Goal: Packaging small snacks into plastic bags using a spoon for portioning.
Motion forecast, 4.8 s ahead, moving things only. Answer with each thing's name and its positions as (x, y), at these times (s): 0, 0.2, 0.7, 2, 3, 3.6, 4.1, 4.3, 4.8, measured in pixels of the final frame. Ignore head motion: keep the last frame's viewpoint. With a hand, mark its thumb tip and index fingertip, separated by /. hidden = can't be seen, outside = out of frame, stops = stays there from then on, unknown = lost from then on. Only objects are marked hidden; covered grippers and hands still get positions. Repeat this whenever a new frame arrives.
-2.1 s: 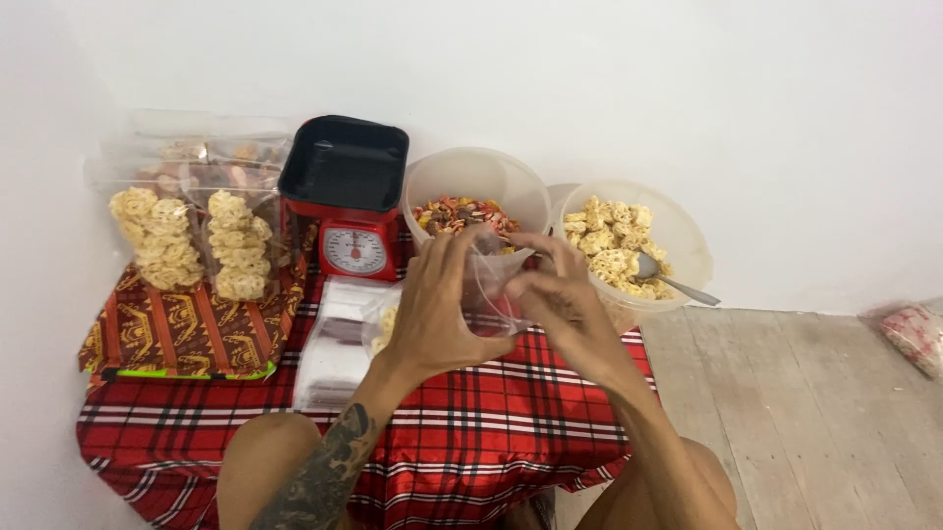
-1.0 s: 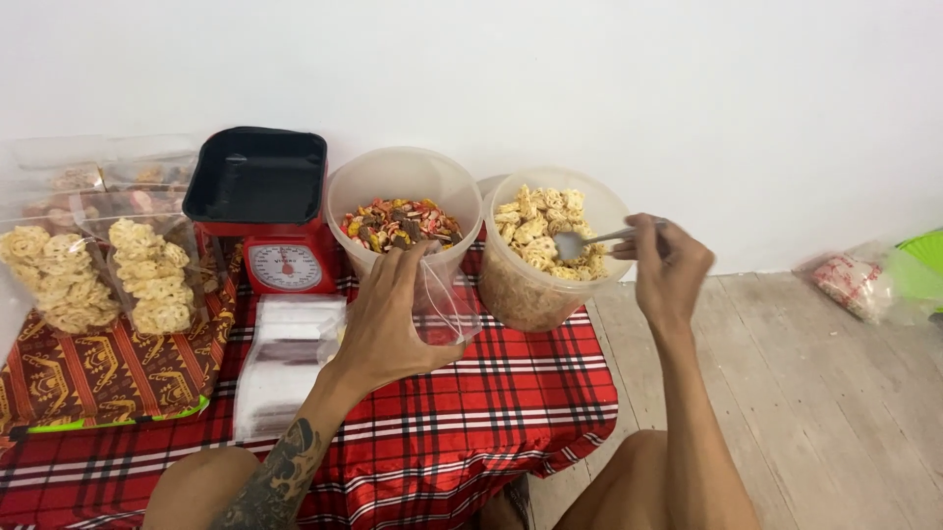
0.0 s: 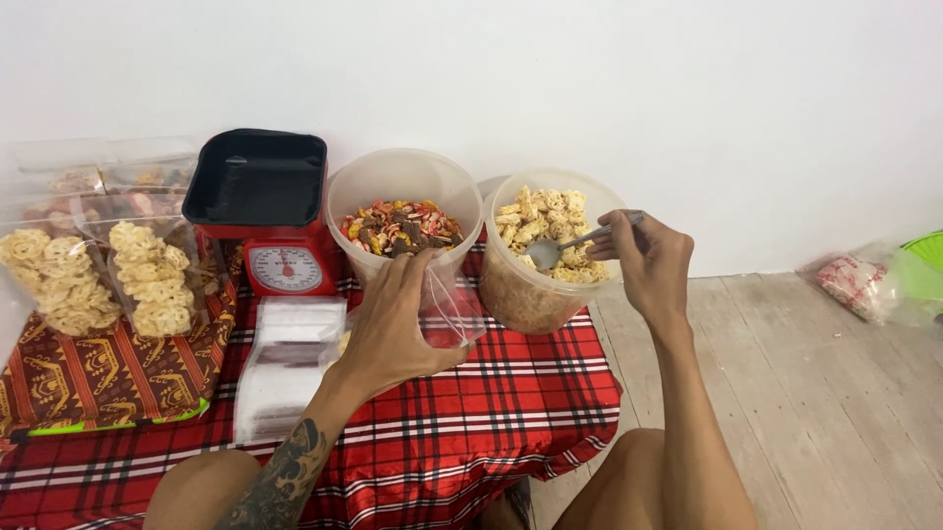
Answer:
metal spoon: (584, 238) (583, 240) (582, 239) (587, 243) (444, 295) (443, 314) (445, 320) (447, 318) (439, 326)
left hand: (465, 361)/(435, 253) (469, 359)/(441, 249) (473, 357)/(445, 249) (470, 358)/(444, 256) (479, 360)/(454, 254) (486, 369)/(464, 257) (490, 365)/(466, 254) (493, 367)/(468, 256) (497, 369)/(478, 253)
right hand: (615, 215)/(600, 222) (620, 213)/(604, 220) (619, 216)/(601, 221) (634, 219)/(619, 224) (473, 262)/(487, 306) (480, 273)/(488, 292) (479, 267)/(494, 290) (470, 263)/(485, 283) (461, 274)/(480, 296)

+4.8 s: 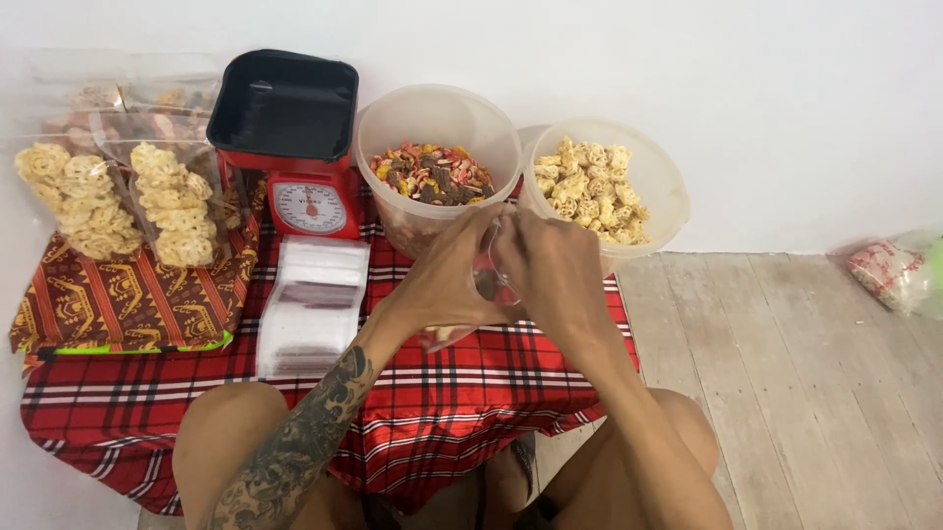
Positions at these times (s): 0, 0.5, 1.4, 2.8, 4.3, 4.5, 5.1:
clear plastic zip bag: (480, 283) (476, 275) (476, 291) (457, 291) (472, 264) stops
metal spoon: (495, 274) (504, 248) (497, 277) (495, 265) (647, 187) (635, 192) (613, 184)
left hand: (529, 329)/(518, 208) (513, 314)/(503, 213) (491, 374)/(472, 224) (439, 354)/(417, 267) (492, 299)/(471, 200) stops
right hand: (502, 227)/(518, 253) (511, 224)/(515, 253) (512, 242)/(518, 270) (529, 256)/(514, 254) (685, 172)/(668, 176) (686, 178)/(659, 182) (661, 168)/(634, 174)

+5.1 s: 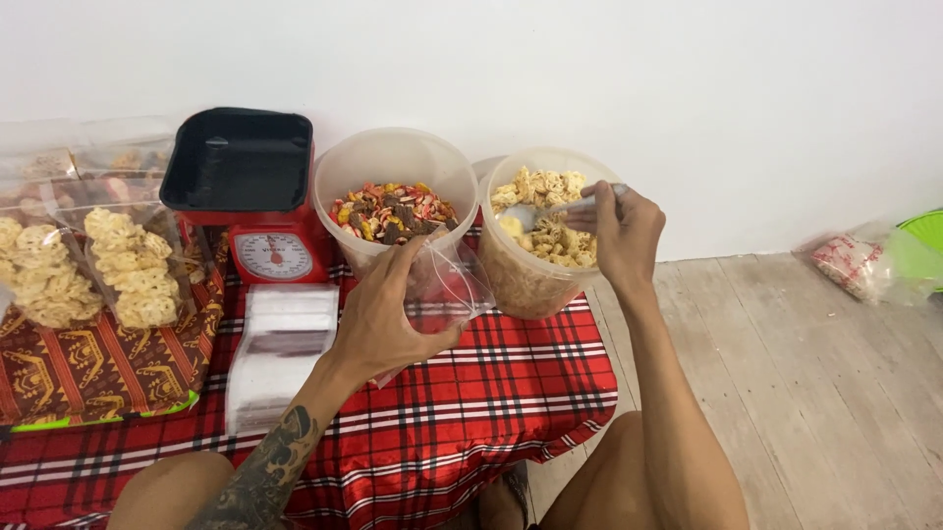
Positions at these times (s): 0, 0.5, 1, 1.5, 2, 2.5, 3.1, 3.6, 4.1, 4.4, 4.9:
metal spoon: (564, 206) (577, 221) (570, 232) (465, 276) (602, 209) (602, 221) (595, 219) (570, 230) (514, 250) (620, 203) (621, 219)
round pale yellow cracker: (510, 227) (512, 230) (501, 256) hidden hidden hidden hidden hidden hidden hidden hidden
round pale yellow cracker: hidden hidden hidden hidden hidden hidden (526, 228) (494, 256) hidden hidden hidden
left hand: (456, 330)/(429, 237) (467, 324)/(443, 230) (471, 324)/(448, 232) (472, 333)/(451, 228) (471, 326)/(441, 223) (474, 327)/(442, 229) (469, 327)/(443, 230) (466, 331)/(442, 233) (471, 327)/(448, 230) (461, 323)/(442, 226) (461, 322)/(439, 231)
right hand: (605, 187)/(582, 195) (621, 204)/(599, 210) (618, 200)/(594, 211) (486, 236)/(476, 252) (648, 184)/(627, 192) (630, 200)/(616, 208) (645, 203)/(627, 210) (622, 194)/(599, 206) (553, 231)/(534, 234) (664, 180)/(645, 187) (660, 195)/(637, 205)

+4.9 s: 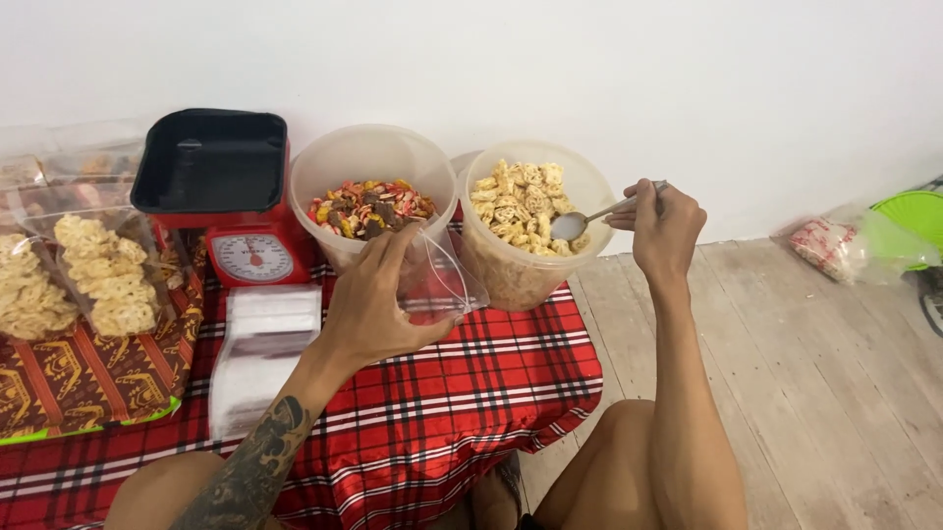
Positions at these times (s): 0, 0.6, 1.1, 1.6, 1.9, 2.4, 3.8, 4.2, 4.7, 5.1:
metal spoon: (607, 211) (592, 213) (577, 217) (468, 277) (476, 269) (590, 198) (586, 207) (506, 254) (518, 242) (562, 191)
round pale yellow cracker: hidden (525, 221) (497, 235) (416, 311) (417, 306) hidden hidden hidden hidden hidden
round pale yellow cracker: hidden hidden hidden hidden hidden hidden (509, 214) (441, 288) (421, 307) (418, 313)
left hand: (449, 317)/(425, 226) (455, 321)/(429, 230) (462, 325)/(430, 232) (471, 326)/(434, 231) (469, 324)/(429, 230) (465, 319)/(423, 229) (464, 321)/(425, 233) (464, 326)/(430, 234) (461, 324)/(433, 229) (458, 321)/(421, 230)
right hand: (645, 185)/(623, 196) (629, 194)/(608, 201) (624, 189)/(602, 201) (470, 240)/(468, 267) (500, 247)/(491, 252) (641, 176)/(615, 182) (630, 190)/(609, 196) (542, 221)/(525, 231) (565, 220)/(547, 228) (593, 176)/(580, 177)

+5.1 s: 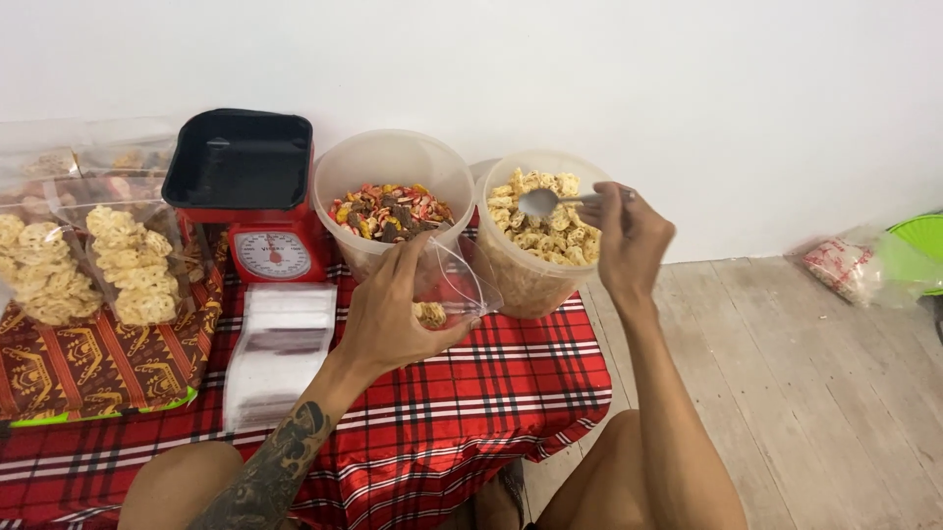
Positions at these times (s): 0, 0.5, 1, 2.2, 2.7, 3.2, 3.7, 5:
clear plastic zip bag: (445, 296) (446, 296) (444, 299) (448, 313) (451, 320) (452, 306) (455, 308) (430, 300)
metal spoon: (575, 199) (559, 202) (552, 213) (599, 220) (487, 282) (495, 272) (483, 277) hidden
round pale yellow cracker: hidden hidden hidden (534, 229) (444, 308) hidden hidden hidden
left hand: (469, 323)/(436, 233) (470, 321)/(435, 234) (467, 325)/(437, 236) (479, 336)/(444, 248) (484, 347)/(452, 257) (484, 338)/(448, 243) (483, 342)/(445, 246) (462, 330)/(406, 251)
right hand: (606, 185)/(593, 186) (598, 187)/(581, 190) (585, 195)/(569, 200) (643, 205)/(627, 208) (500, 254)/(492, 259) (520, 251)/(510, 254) (492, 261)/(485, 260) (458, 314)/(458, 304)

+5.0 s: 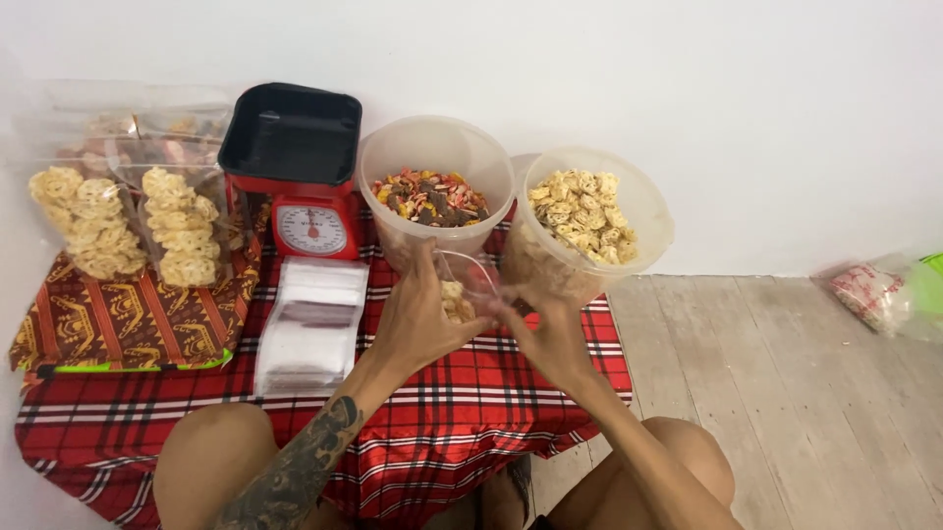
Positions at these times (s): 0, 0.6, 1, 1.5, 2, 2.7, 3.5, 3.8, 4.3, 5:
clear plastic zip bag: (463, 293) (449, 298) (446, 305) (446, 308) (450, 306) (461, 287) (454, 293) (457, 291) (460, 291) (466, 296)
left hand: (491, 325)/(442, 242) (436, 283)/(406, 229) (438, 331)/(432, 281) (445, 302)/(443, 297) (450, 293)/(447, 294) (455, 315)/(452, 270) (467, 305)/(460, 291) (465, 308)/(460, 293) (456, 292)/(455, 285) (457, 291)/(449, 293)
right hand: (489, 309)/(490, 299) (500, 297)/(493, 303) (489, 299)/(479, 294) (456, 312)/(457, 304) (463, 311)/(465, 297) (475, 307)/(476, 286) (467, 314)/(470, 293) (474, 306)/(479, 290) (478, 302)/(480, 296) (482, 307)/(483, 301)

